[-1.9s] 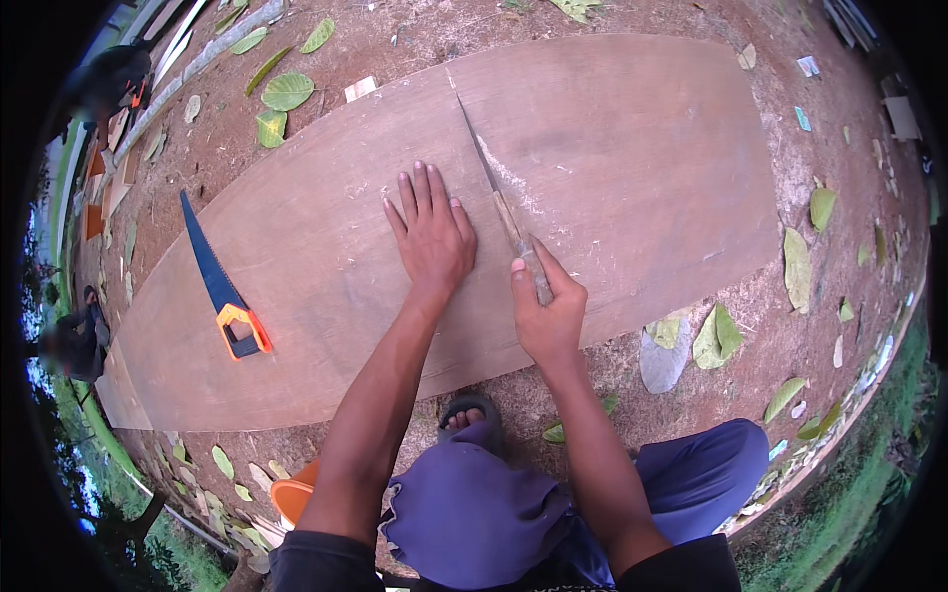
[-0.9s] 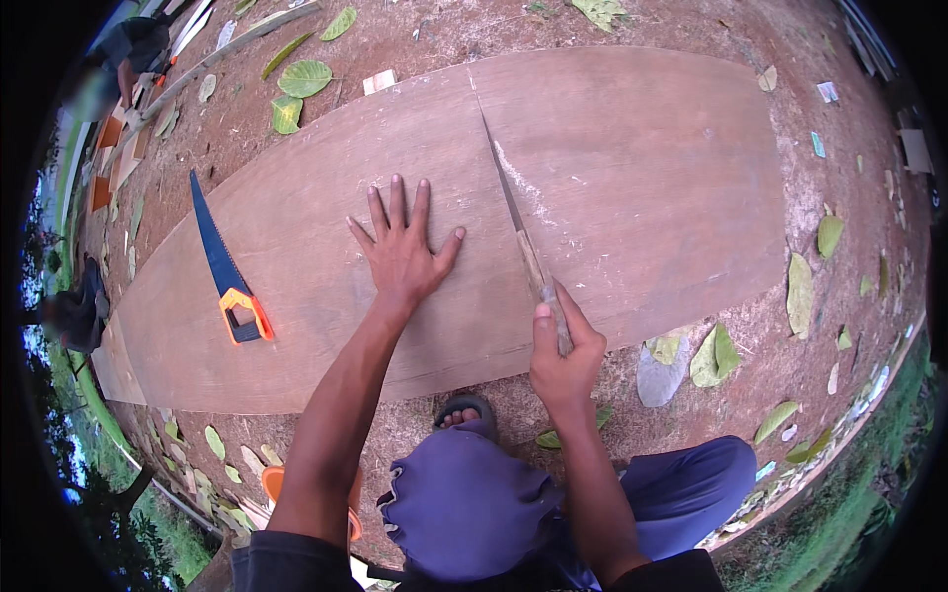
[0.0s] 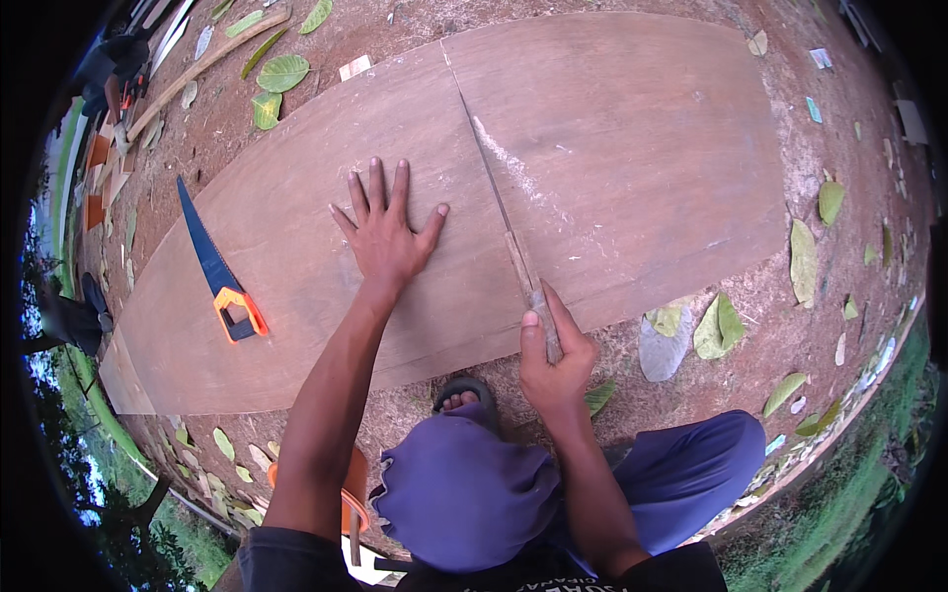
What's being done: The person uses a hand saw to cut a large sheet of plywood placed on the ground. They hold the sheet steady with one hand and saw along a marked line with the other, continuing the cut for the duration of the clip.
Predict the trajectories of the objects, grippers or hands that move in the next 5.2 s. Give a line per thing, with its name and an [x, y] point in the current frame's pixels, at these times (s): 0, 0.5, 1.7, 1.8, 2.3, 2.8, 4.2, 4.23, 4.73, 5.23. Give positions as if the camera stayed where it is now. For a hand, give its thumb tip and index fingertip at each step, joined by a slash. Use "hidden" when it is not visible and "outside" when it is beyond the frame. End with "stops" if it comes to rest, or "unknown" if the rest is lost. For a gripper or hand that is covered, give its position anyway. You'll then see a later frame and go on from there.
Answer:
wooden-handled pull saw: [511, 240] [508, 260] [508, 229] [517, 277] [527, 318] [538, 340] [516, 259] [511, 238] [513, 240] [520, 289]
right hand: [529, 337]/[545, 297] [529, 348]/[545, 309] [530, 331]/[545, 292] [536, 363]/[552, 323] [545, 399]/[560, 361] [551, 419]/[568, 380] [547, 378]/[559, 338] [539, 347]/[547, 310] [532, 337]/[548, 299] [543, 384]/[559, 344]

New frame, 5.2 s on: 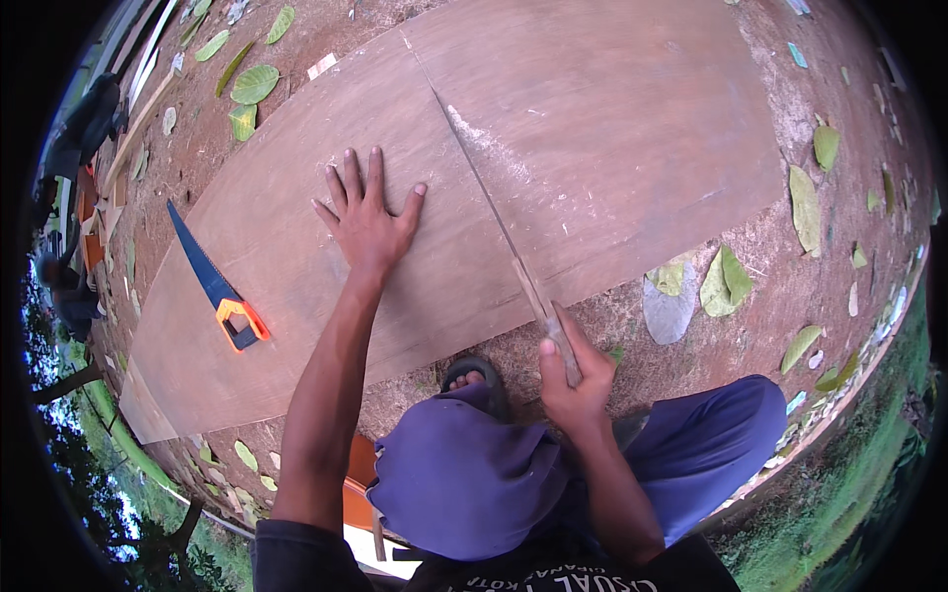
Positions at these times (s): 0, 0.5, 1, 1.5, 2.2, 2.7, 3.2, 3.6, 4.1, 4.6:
wooden-handled pull saw: [514, 256] [536, 299] [546, 318] [524, 280] [535, 298] [550, 332] [545, 309] [544, 328] [530, 289] [512, 239]
right hand: [546, 353]/[561, 310] [560, 385]/[578, 340] [571, 410]/[588, 367] [551, 364]/[565, 319] [562, 389]/[577, 345] [572, 422]/[589, 379] [566, 396]/[582, 354] [567, 408]/[582, 365] [554, 367]/[564, 328] [539, 337]/[551, 296]

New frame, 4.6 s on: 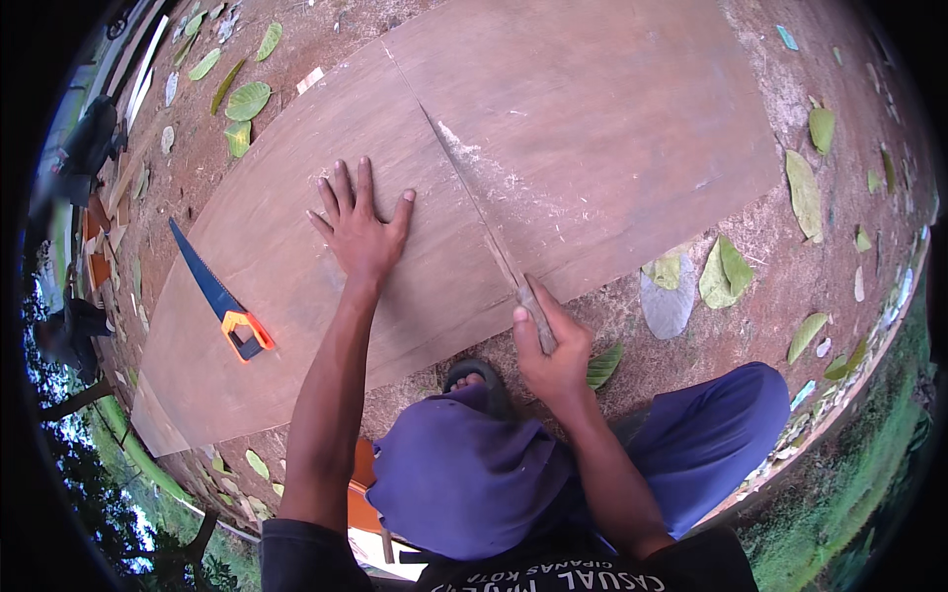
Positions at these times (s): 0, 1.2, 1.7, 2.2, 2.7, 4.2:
wooden-handled pull saw: [492, 241] [532, 321] [505, 259] [486, 229] [503, 277] [512, 219]
right hand: [525, 336]/[535, 295] [558, 405]/[573, 364] [527, 346]/[541, 303] [519, 319]/[531, 279] [540, 370]/[552, 328] [549, 306]/[552, 250]

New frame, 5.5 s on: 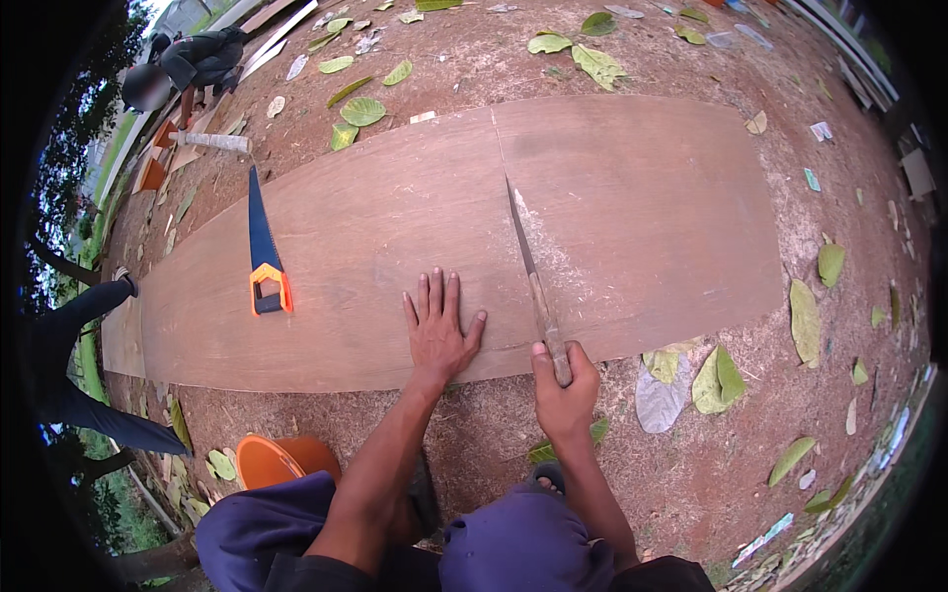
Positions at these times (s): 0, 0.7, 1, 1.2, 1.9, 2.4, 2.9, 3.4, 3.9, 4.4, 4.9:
wooden-handled pull saw: [535, 281] [530, 306] [537, 316] [533, 351] [537, 322] [545, 317] [538, 275] [560, 346] [554, 335] [545, 292] [536, 247]
large plywood sheet: [477, 237] [477, 237] [477, 237] [477, 237] [477, 237] [479, 238] [480, 213] [487, 209] stops
right hand: [539, 353]/[544, 365] [526, 382]/[532, 395] [530, 394]/[541, 408] [527, 439]/[540, 449] [534, 407]/[542, 422] [555, 404]/[554, 408] [555, 347]/[555, 362] [573, 431]/[569, 444] [558, 396]/[557, 411] [549, 345]/[550, 367] [540, 300]/[541, 321]

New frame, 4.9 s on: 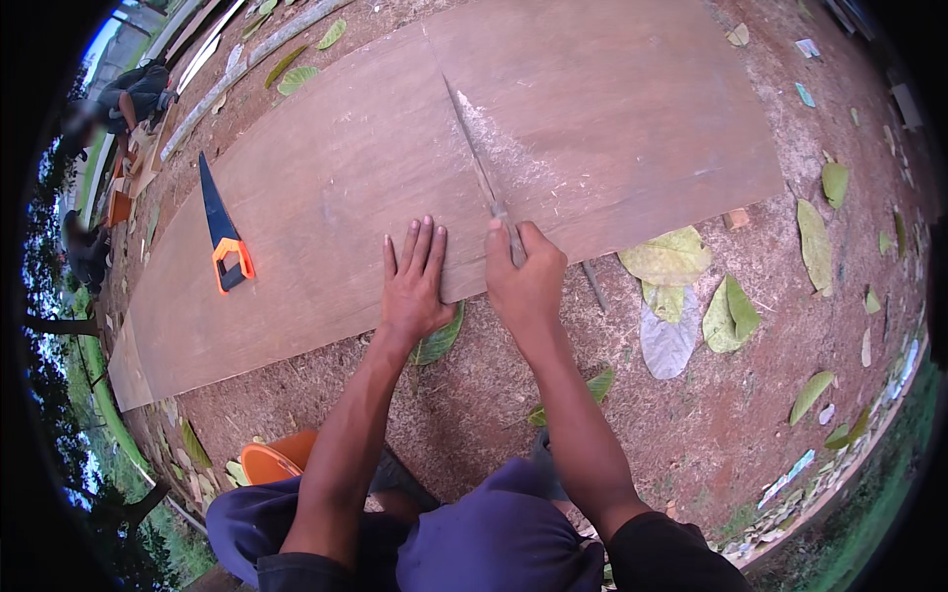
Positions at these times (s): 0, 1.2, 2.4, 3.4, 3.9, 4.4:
wooden-handled pull saw: [483, 178] [523, 286] [493, 237] [530, 304] [523, 293] [503, 249]
right hand: [498, 238]/[505, 262] [541, 368]/[543, 375] [519, 310]/[525, 333] [550, 390]/[548, 404] [543, 373]/[544, 393] [526, 314]/[527, 337]

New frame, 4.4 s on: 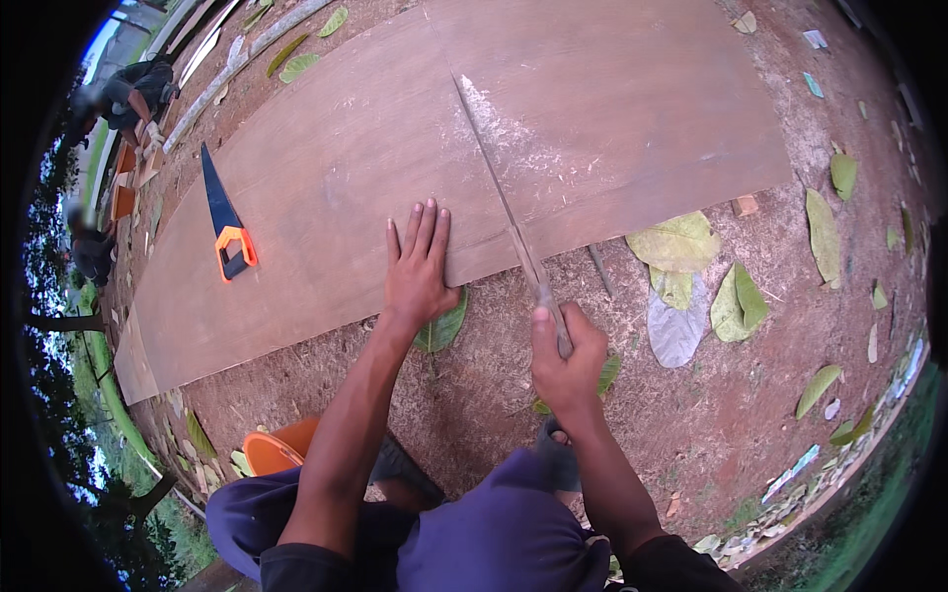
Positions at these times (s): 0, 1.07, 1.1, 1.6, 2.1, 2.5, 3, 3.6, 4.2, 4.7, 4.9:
wooden-handled pull saw: [514, 232] [490, 198] [500, 223] [518, 242] [533, 282] [517, 241] [530, 256] [528, 233] [497, 165] [505, 215] [549, 297]
right hand: [537, 299]/[537, 323] [517, 276]/[521, 297] [529, 306]/[532, 328] [544, 327]/[544, 347] [558, 365]/[552, 379] [541, 320]/[542, 339] [557, 333]/[553, 354] [544, 303]/[546, 323] [517, 235]/[522, 254] [537, 299]/[539, 323] [571, 383]/[568, 403]

